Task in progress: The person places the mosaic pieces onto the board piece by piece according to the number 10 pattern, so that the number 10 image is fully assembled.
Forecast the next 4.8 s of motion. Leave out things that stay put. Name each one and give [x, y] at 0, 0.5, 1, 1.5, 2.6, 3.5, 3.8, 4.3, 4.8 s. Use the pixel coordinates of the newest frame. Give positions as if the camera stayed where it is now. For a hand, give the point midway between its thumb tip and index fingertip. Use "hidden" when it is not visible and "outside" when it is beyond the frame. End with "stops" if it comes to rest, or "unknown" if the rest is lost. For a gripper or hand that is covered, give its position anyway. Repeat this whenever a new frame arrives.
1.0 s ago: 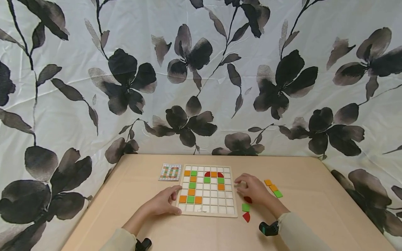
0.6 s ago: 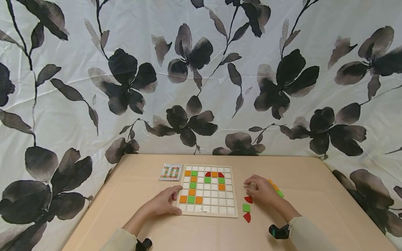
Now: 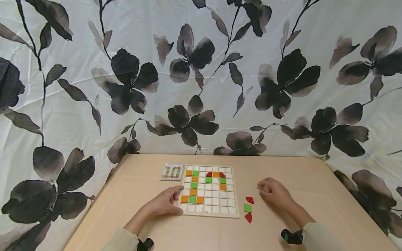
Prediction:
orange square tile: [276, 188] [276, 188] [276, 188] [272, 188] [244, 186] [223, 187] [217, 187] [211, 188] [210, 188]
right hand: [258, 191] [269, 192] [275, 192] [270, 190] [242, 189] [220, 189] [214, 190] [209, 190] [210, 189]

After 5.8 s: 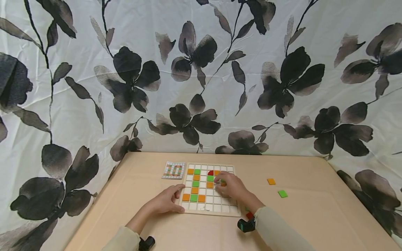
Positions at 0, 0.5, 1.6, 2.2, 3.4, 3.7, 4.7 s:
green square tile: [248, 208] [248, 208] [248, 208] [249, 207] [244, 202] [238, 199] [225, 195]
right hand: [213, 187] [222, 186] [243, 199] [249, 208] [242, 204] [236, 202] [223, 197]

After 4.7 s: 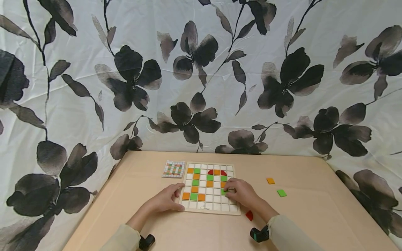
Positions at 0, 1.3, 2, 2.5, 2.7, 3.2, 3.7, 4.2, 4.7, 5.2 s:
green square tile: [282, 193] [282, 193] [282, 193] [282, 193] [282, 193] [282, 193] [278, 194] [269, 192] [257, 190] [250, 189]
right hand: [223, 195] [234, 193] [254, 192] [268, 192] [272, 192] [279, 196] [278, 197] [269, 196] [258, 193] [250, 192]

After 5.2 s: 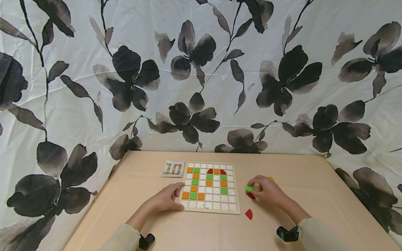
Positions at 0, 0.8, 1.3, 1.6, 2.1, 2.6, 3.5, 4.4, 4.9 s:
green square tile: [249, 188] [237, 187] [230, 186] [224, 186] [217, 189] [210, 190] stops
right hand: [249, 191] [235, 190] [227, 189] [222, 189] [215, 190] [209, 192] [214, 190] [237, 193] [250, 196]

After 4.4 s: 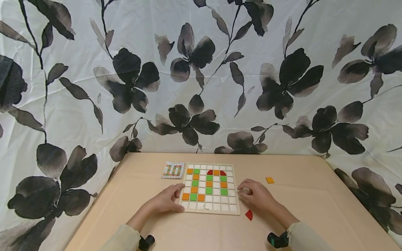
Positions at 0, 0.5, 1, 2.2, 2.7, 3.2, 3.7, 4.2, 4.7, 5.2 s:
red quarter-circle tile: [251, 195] [251, 195] [251, 196] [231, 196] [221, 198] [212, 199] [209, 198] stops
right hand: [237, 195] [249, 198] [251, 199] [231, 199] [220, 200] [211, 202] [209, 202] [212, 198] [221, 196] [233, 194]

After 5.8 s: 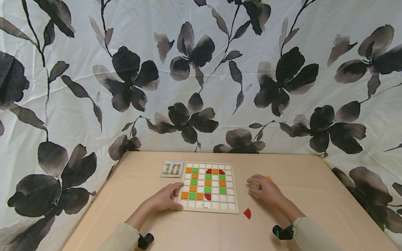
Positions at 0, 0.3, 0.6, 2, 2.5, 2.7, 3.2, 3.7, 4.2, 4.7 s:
orange square tile: [269, 178] [269, 178] [269, 178] [265, 181] [258, 182] [254, 183] [245, 185] [235, 190] [223, 195] [215, 198]
right hand: [247, 188] [254, 186] [259, 183] [265, 184] [258, 184] [253, 185] [243, 188] [233, 192] [221, 197] [214, 200]

